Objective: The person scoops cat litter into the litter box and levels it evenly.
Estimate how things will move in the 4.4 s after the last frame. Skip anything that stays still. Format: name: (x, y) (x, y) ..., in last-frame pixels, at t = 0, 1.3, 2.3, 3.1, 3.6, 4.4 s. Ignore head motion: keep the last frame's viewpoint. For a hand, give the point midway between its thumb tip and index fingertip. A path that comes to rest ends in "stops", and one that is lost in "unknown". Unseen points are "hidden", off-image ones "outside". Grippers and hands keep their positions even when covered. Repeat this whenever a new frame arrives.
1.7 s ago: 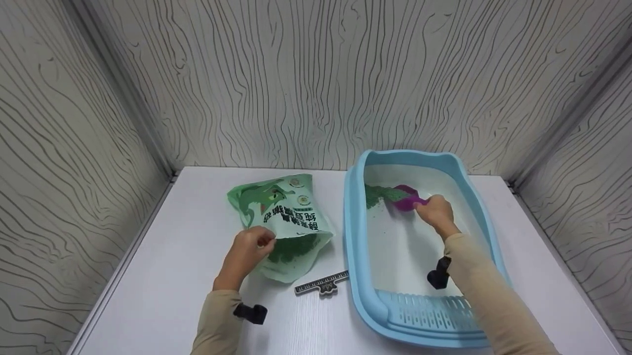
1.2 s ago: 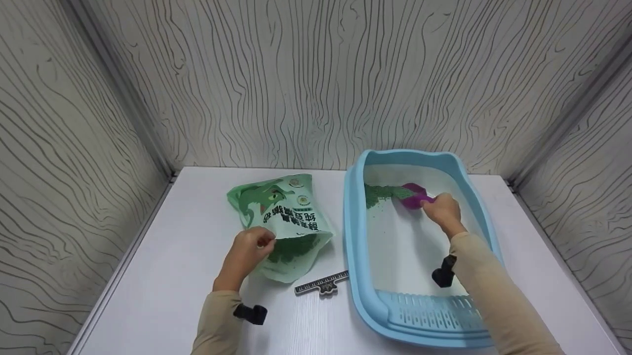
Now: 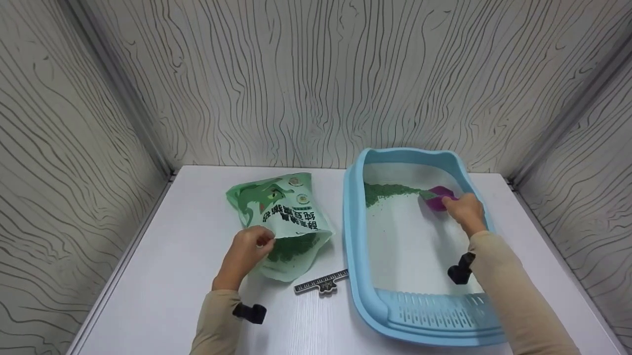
purple plastic scoop: (439, 198) (427, 202) (403, 201) (444, 206) (452, 202) (436, 197)
right hand: (455, 212) (445, 215) (424, 215) (463, 220) (468, 220) (454, 222)

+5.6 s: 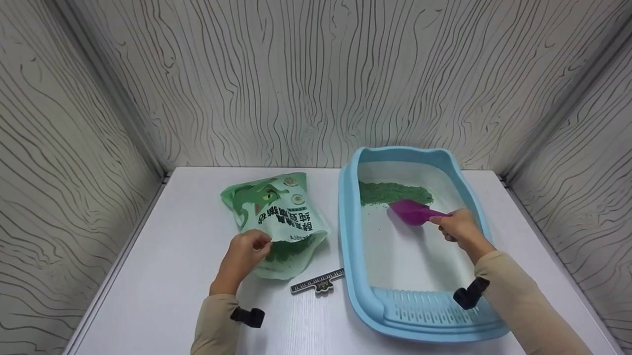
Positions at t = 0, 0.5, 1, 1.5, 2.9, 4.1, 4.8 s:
purple plastic scoop: (415, 212) (407, 221) (404, 230) (402, 229) (400, 235) (395, 229) (378, 233)
right hand: (439, 230) (434, 240) (432, 250) (436, 255) (434, 266) (434, 267) (419, 269)

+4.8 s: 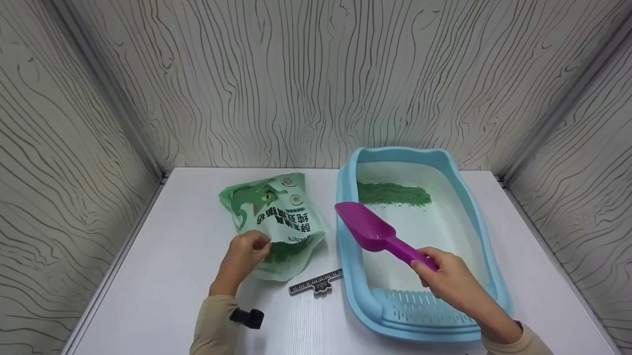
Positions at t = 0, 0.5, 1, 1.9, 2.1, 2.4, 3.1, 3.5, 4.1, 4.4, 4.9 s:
purple plastic scoop: (376, 234) (357, 244) (341, 253) (326, 271) (324, 274) (319, 274) (317, 270) (316, 267) (317, 266) (315, 264) (310, 260)
right hand: (417, 270) (399, 278) (383, 286) (369, 302) (365, 304) (358, 305) (348, 300) (345, 294) (344, 294) (340, 292) (330, 289)

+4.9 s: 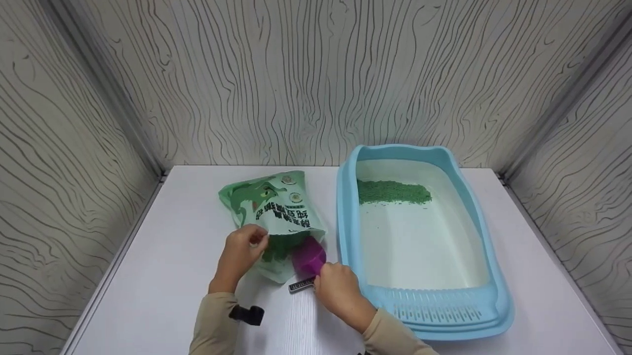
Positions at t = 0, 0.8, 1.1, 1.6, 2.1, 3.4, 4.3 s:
purple plastic scoop: (309, 257) (296, 253) (293, 253) (293, 254) (291, 256) (293, 263) (294, 263)
right hand: (330, 287) (312, 283) (309, 280) (310, 284) (313, 289) (315, 302) (318, 304)

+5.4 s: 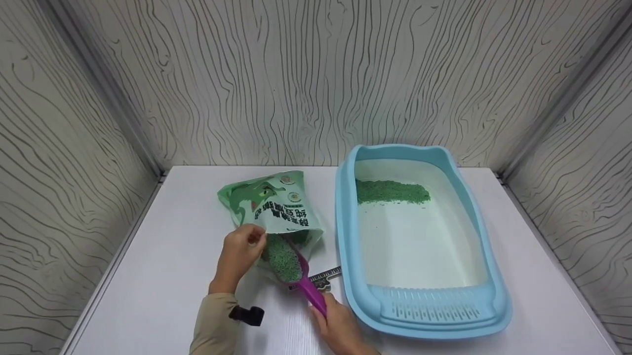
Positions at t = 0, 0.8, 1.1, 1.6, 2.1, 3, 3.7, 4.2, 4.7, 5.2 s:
purple plastic scoop: (292, 270) (301, 279) (302, 282) (309, 276) (317, 269) (330, 263) (344, 254) (350, 247) (364, 239) (374, 233)
right hand: (321, 313) (338, 327) (343, 331) (351, 324) (356, 317) (372, 310) (383, 301) (388, 295) (399, 288) (410, 282)

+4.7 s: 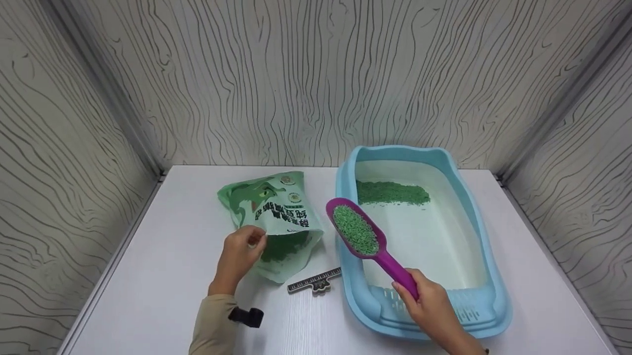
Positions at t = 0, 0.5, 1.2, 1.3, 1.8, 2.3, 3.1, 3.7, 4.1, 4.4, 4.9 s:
purple plastic scoop: (365, 240) (375, 234) (394, 224) (395, 224) (416, 216) (422, 215) (429, 210) (435, 206) stops
right hand: (401, 289) (411, 283) (430, 274) (431, 273) (449, 264) (453, 260) (458, 254) (461, 246) stops

